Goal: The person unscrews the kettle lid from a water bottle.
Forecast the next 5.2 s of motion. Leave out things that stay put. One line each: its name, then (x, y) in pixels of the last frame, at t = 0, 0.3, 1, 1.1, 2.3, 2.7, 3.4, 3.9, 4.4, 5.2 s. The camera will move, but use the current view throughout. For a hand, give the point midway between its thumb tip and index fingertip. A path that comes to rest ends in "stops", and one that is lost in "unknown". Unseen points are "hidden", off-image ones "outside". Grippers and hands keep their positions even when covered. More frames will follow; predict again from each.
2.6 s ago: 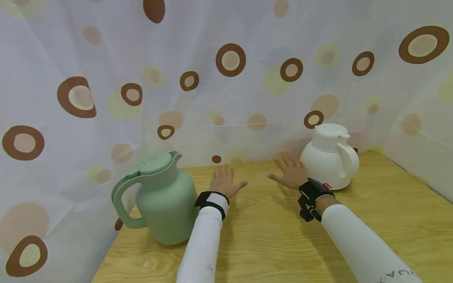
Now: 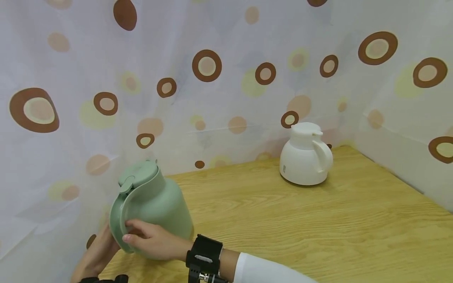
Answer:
green thermos kettle: (157, 212) (157, 212) (163, 214) (165, 214) (183, 215) (192, 215) (198, 214) (204, 213) (207, 213) (209, 214)
green and grey kettle lid: (138, 175) (138, 175) (145, 175) (147, 175) (171, 175) (182, 173) (189, 172) (195, 171) stops
right hand: (133, 227) (134, 227) (153, 225) (154, 225) (184, 224) (192, 225) (200, 225) (206, 224) (211, 223) (211, 179)

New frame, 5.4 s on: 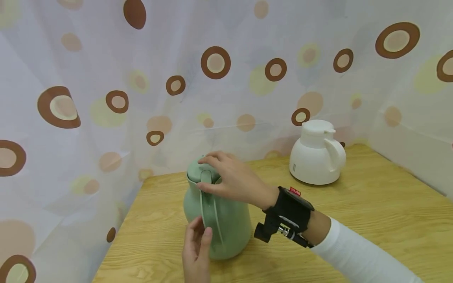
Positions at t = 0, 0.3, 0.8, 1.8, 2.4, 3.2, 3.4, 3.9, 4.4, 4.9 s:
right hand: (206, 175) (203, 177) (205, 176) (213, 174) (219, 168) (201, 172) stops

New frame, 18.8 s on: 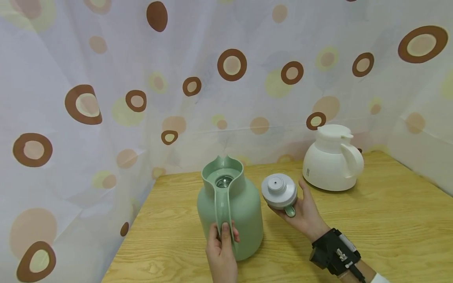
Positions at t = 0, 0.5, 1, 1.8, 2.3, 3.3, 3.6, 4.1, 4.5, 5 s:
green and grey kettle lid: (280, 192) (279, 208) (277, 217) (278, 221) (279, 225) stops
right hand: (290, 179) (290, 197) (290, 206) (292, 210) (295, 214) (294, 216) (312, 191) unknown

